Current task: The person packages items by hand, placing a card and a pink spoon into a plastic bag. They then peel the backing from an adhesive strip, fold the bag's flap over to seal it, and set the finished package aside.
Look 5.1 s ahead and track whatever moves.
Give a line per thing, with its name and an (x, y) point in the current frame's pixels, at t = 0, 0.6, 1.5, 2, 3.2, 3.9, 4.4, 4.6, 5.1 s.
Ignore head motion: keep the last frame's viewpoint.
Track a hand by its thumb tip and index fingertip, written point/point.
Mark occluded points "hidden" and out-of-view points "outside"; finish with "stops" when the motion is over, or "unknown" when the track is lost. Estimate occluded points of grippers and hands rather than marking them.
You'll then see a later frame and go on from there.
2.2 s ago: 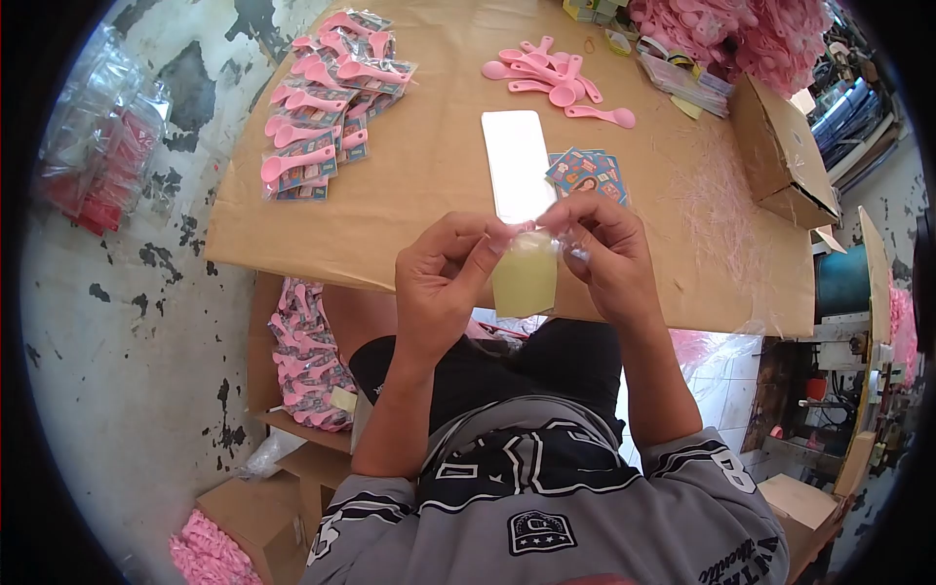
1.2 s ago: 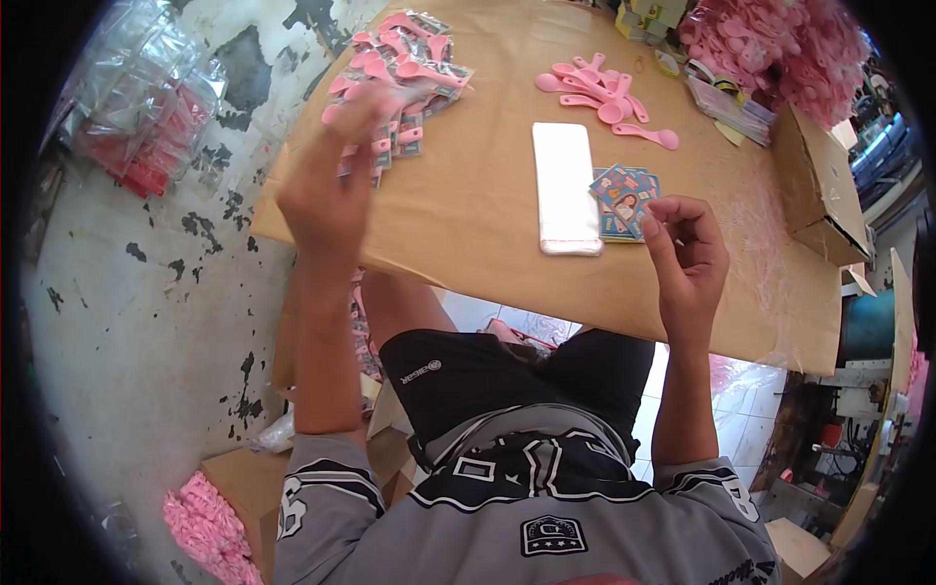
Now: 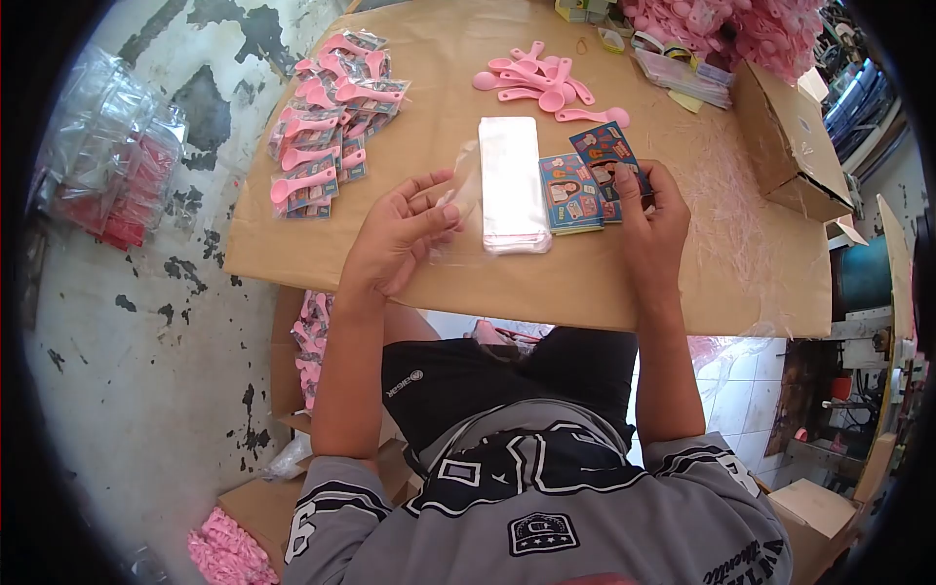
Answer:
clear plastic bag: (456, 197) (436, 213) (423, 213) (428, 217) (448, 250) (379, 265) (360, 279) (348, 286) (346, 251)
blue illustrated card: (610, 164) (569, 194) (542, 238) (519, 234) (474, 243) (421, 245) (403, 253) (393, 256) (381, 230)
pink plastic spoon: (595, 116) (595, 116) (595, 116) (595, 116) (595, 116) (595, 116) (595, 116) (572, 113) (593, 212)
left hand: (453, 206)/(449, 172) (451, 217)/(426, 192) (441, 206)/(402, 189) (450, 209)/(413, 190) (437, 214)/(443, 172) (399, 212)/(417, 182) (354, 215)/(378, 202) (343, 222)/(368, 207) (316, 217)/(344, 189)
right hand: (621, 169)/(621, 175) (584, 196)/(604, 150) (560, 252)/(565, 233) (539, 247)/(541, 233) (518, 252)/(515, 243) (479, 280)/(470, 244) (579, 131)/(568, 109) (572, 121)/(556, 100) (612, 188)/(614, 169)

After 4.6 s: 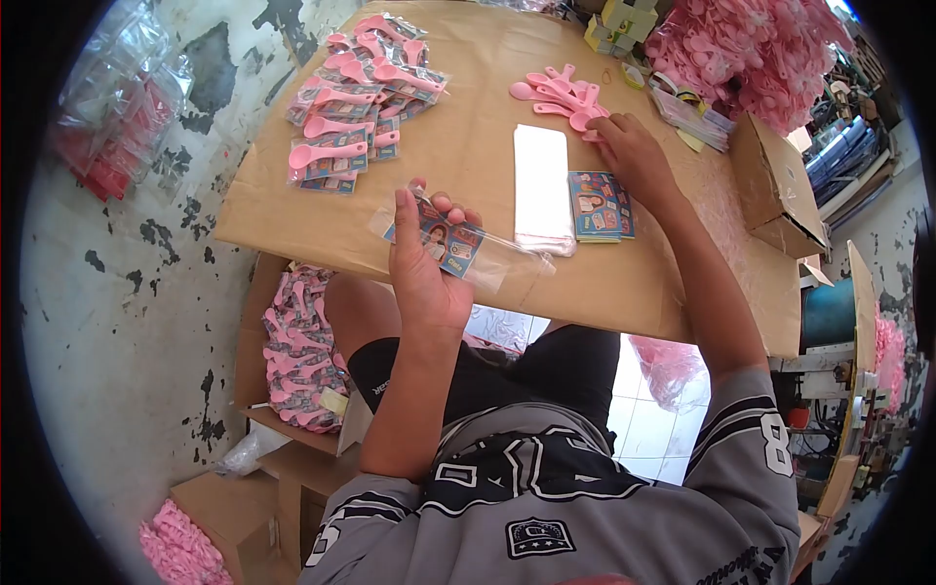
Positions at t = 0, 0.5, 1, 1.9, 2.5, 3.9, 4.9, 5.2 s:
clear plastic bag: (453, 246) (439, 219) (447, 211) (510, 250) (549, 277) (555, 294) (546, 277) (557, 283)
blue illustrated card: (437, 238) (423, 212) (437, 205) (496, 238) (535, 256) (555, 302) (546, 281) (557, 288)
pink plastic spoon: (597, 136) (624, 223) (553, 240) (490, 230) (537, 242) (570, 276) (552, 243) (563, 247)
left hand: (399, 193)/(422, 184) (369, 182)/(399, 160) (395, 181)/(425, 144) (470, 194)/(498, 187) (527, 202)/(562, 199) (578, 281)/(567, 219) (540, 244)/(547, 226) (547, 249)/(555, 238)
right hand: (602, 142)/(592, 121) (660, 203)/(660, 188) (610, 255)/(614, 247) (544, 283)/(555, 233) (567, 268)/(550, 256) (600, 215)/(607, 204) (585, 241)/(578, 235) (603, 249)/(594, 240)

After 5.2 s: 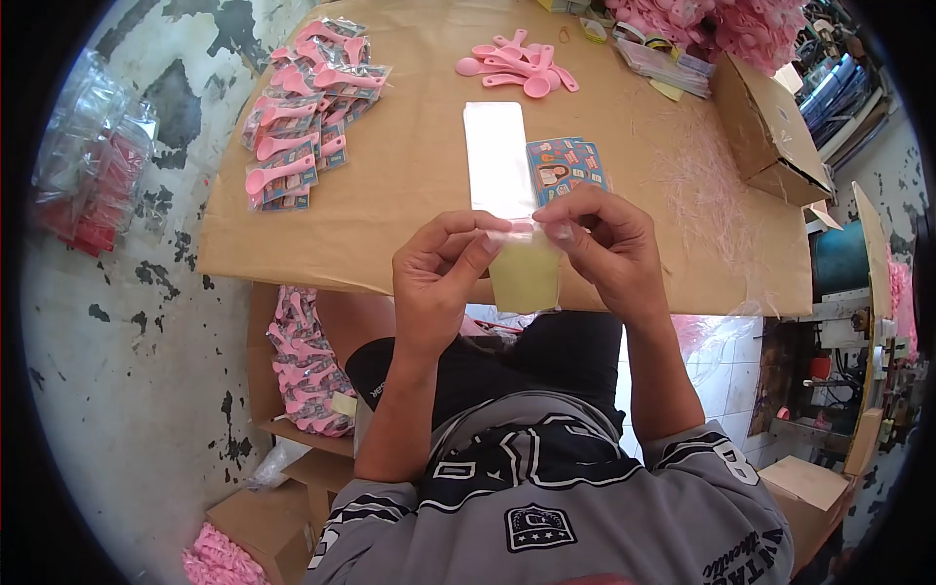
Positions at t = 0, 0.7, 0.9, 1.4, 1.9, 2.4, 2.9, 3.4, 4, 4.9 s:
clear plastic bag: (524, 268) (530, 266) (532, 251) (294, 122) stops
blue illustrated card: (524, 273) (528, 271) (529, 257) (294, 125) stops
pink plastic spoon: (521, 230) (523, 230) (528, 232) (296, 122) stops
clear plastic bag: (497, 162) (497, 162) (497, 162) (497, 162) (508, 164) (461, 134) (497, 151) (400, 161) (426, 171) (485, 196)
blue illustrated card: (563, 168) (563, 168) (563, 168) (563, 168) (562, 172) (606, 149) (515, 196) (515, 198) (492, 214) (489, 200)
left hand: (490, 239)/(499, 225) (497, 255)/(484, 209) (490, 269)/(489, 214) (284, 146)/(283, 98) (489, 168)/(457, 172) (441, 156)/(433, 161) (463, 187)/(456, 191) (395, 177)/(395, 165) (450, 186)/(452, 168) (484, 194)/(470, 148)
right hand: (555, 230)/(543, 220) (531, 252)/(535, 206) (525, 249)/(541, 178) (552, 222)/(553, 199) (569, 181)/(598, 183) (625, 164)/(618, 169) (556, 213)/(555, 211) (541, 208)/(540, 202) (520, 220)/(514, 208) (526, 207)/(523, 196)

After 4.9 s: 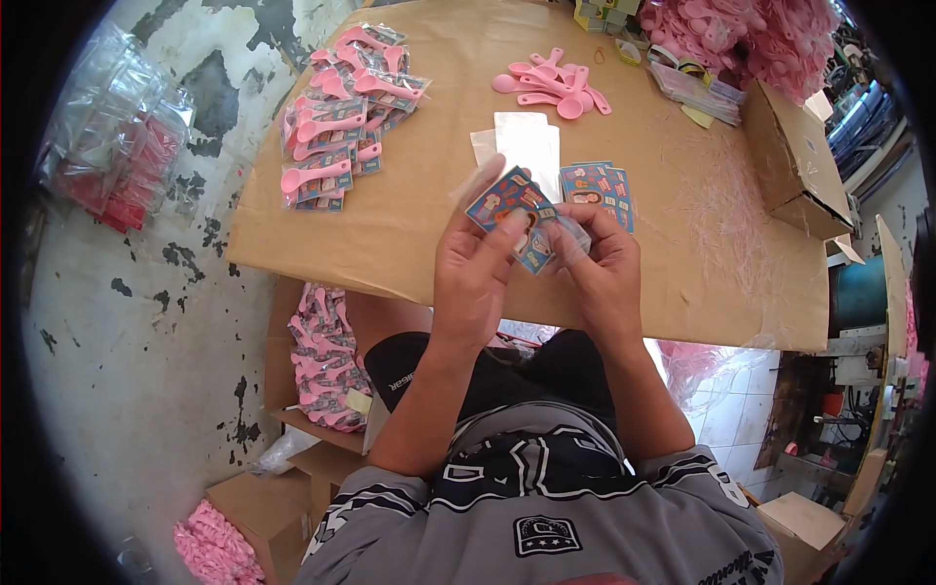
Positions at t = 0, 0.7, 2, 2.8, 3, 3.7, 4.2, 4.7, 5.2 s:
clear plastic bag: (512, 218) (487, 256) (416, 247) (420, 235) (421, 235) (425, 242) stops
blue illustrated card: (516, 219) (497, 250) (422, 237) stops
pink plastic spoon: hidden hidden (538, 77) (490, 72) (490, 78) (497, 82) (521, 30) (598, 40) (598, 87)
left hand: (511, 215)/(501, 168) (479, 206)/(497, 164) (403, 201)/(423, 192) (415, 199)/(435, 189) stops
right hand: (550, 229)/(549, 218) (523, 258)/(553, 256) (581, 86)/(585, 64) (500, 82)/(512, 70) (515, 92)/(519, 80) (514, 91)/(528, 86) (560, 38)/(559, 49) (633, 47)/(625, 56) (622, 61)/(628, 78)

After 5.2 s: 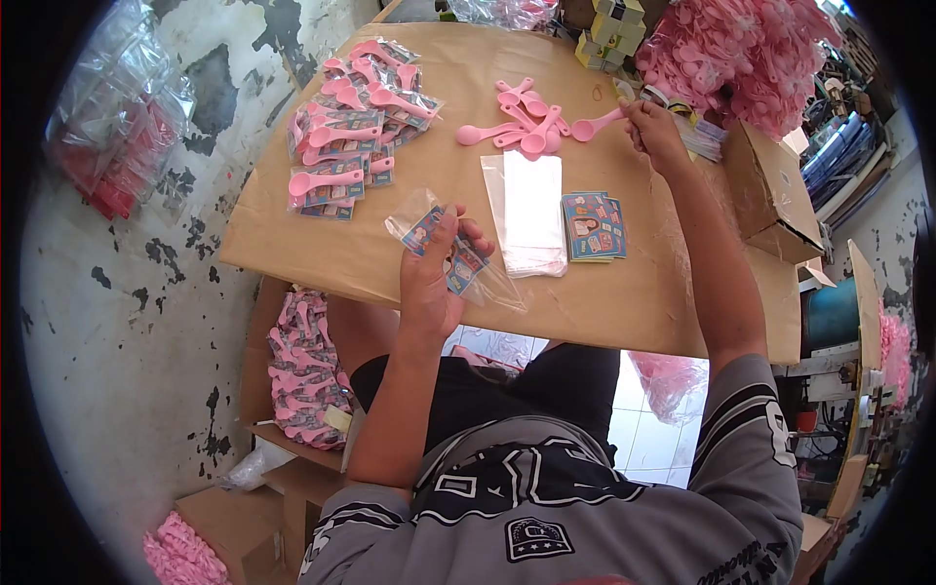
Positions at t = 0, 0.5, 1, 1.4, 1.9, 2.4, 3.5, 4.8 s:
clear plastic bag: (455, 253) (454, 253) (454, 254) (436, 249) (497, 261) (522, 288) (525, 293) (591, 313)
blue illustrated card: (446, 250) (445, 250) (445, 249) (427, 245) (483, 252) (511, 272) (509, 269) (586, 320)
pink plastic spoon: (600, 123) (611, 129) (658, 151) (593, 268) (518, 268) (507, 255) (505, 254) (586, 288)
left hand: (442, 218)/(459, 210) (442, 217)/(459, 211) (440, 218)/(456, 212) (394, 217)/(413, 202) (455, 220)/(484, 203) (492, 230)/(528, 221) (496, 215)/(540, 215) (599, 288)/(588, 239)
right hand: (623, 101)/(626, 116) (629, 108)/(641, 123) (690, 144)/(689, 155) (646, 277)/(638, 272) (572, 301)/(564, 288) (543, 303)/(563, 271) (575, 286)/(557, 265) (660, 229)/(660, 224)

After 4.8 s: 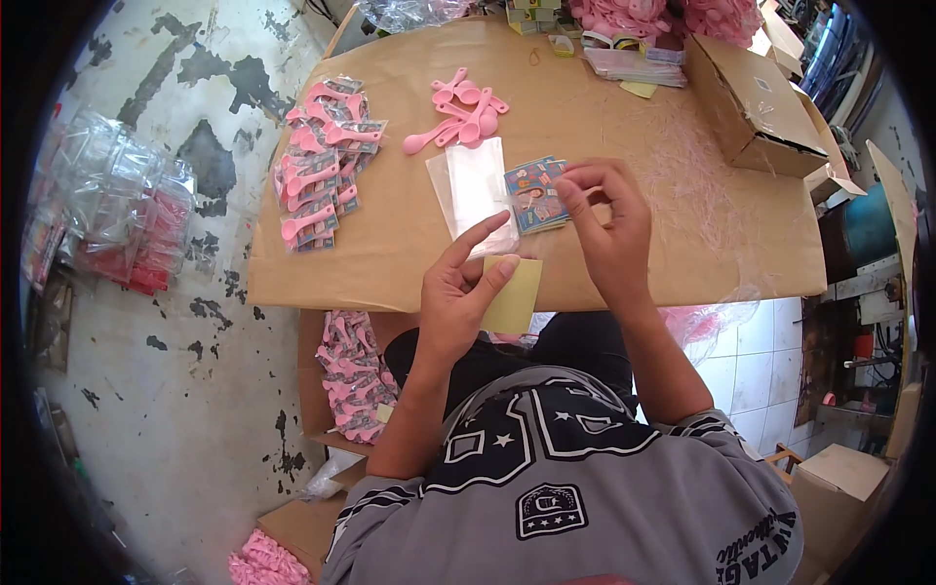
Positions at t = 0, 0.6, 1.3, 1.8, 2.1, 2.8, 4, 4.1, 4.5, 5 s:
clear plastic bag: (510, 287) (500, 262) (495, 244) (501, 234) (498, 235) (503, 248) (312, 171) (320, 170) (328, 149) (313, 147)
blue illustrated card: (510, 294) (503, 275) (495, 247) (501, 238) (498, 238) (504, 248) (315, 172) (323, 171) (330, 150) (315, 147)
pink plastic spoon: (507, 263) (501, 240) (493, 215) (499, 204) (490, 209) hidden (314, 170) (323, 171) (331, 149) (312, 149)
left hand: (512, 262)/(502, 217) (508, 256)/(492, 200) (492, 219)/(495, 203) (490, 214)/(493, 199) (474, 219)/(479, 203) (471, 229)/(469, 217) (330, 164)/(320, 138) (342, 163)/(331, 133) (344, 139)/(332, 107) (457, 202)/(430, 212)
right hand: (563, 188)/(566, 182) (516, 199)/(515, 183) (638, 159)/(635, 159) (523, 210)/(522, 209) (518, 204)/(513, 200) (528, 220)/(524, 220) (655, 178)/(654, 155) (668, 184)/(666, 162) (669, 176)/(673, 157) (531, 199)/(559, 193)

